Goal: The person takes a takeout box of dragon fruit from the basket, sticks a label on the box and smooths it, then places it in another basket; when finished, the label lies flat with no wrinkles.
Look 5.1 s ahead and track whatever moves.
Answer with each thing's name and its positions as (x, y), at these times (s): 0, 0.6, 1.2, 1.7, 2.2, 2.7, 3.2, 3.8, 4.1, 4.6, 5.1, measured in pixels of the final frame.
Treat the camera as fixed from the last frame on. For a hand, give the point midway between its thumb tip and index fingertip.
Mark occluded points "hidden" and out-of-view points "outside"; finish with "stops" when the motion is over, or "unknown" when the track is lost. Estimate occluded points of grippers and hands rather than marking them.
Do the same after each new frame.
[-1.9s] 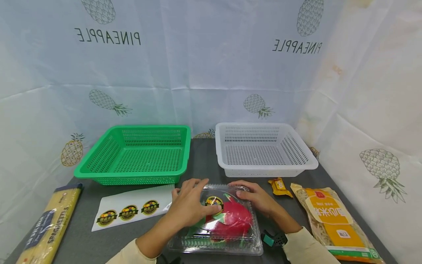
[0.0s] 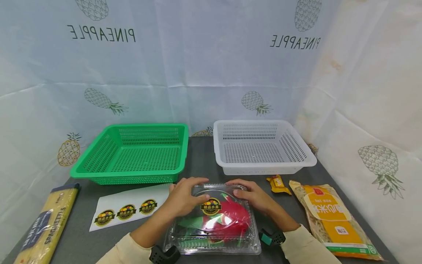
left hand: (209, 191) (206, 194) (207, 197) (215, 197) (216, 195) (208, 193) (204, 189) (198, 182) (193, 177) (183, 172) (166, 164)

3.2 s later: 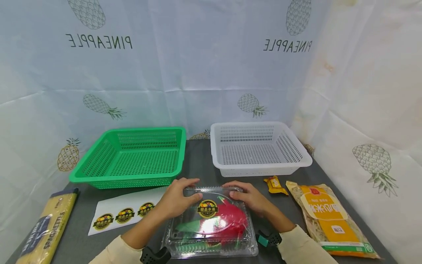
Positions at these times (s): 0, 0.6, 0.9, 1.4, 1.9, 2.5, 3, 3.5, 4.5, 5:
left hand: (201, 190) (195, 183) (190, 179) (179, 173) (163, 167) (147, 160) (133, 156) (120, 155) (92, 157) (89, 160)

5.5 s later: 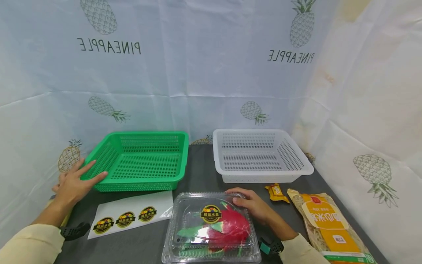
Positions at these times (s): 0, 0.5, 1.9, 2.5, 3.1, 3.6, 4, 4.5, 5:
clear plastic takeout box of dragon fruit: (212, 227) (212, 227) (215, 227) (219, 215) (212, 192) (200, 168) (191, 158) (181, 151) (171, 148)
round black and yellow fruit label: (211, 214) (211, 214) (215, 214) (220, 198) (212, 175) (201, 154) (190, 146) (181, 139) (168, 137)
right hand: (230, 199) (230, 199) (236, 198) (244, 185) (238, 162) (227, 142) (216, 133) (204, 125) (190, 123)

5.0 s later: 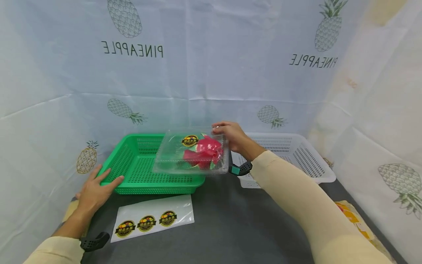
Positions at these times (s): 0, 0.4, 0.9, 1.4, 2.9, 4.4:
clear plastic takeout box of dragon fruit: (193, 153) (185, 152) (174, 156) (169, 160) (159, 165) (150, 166)
round black and yellow fruit label: (190, 141) (182, 141) (171, 145) (166, 151) (157, 158) (148, 159)
right hand: (211, 127) (203, 126) (192, 131) (185, 137) (176, 146) (168, 162)

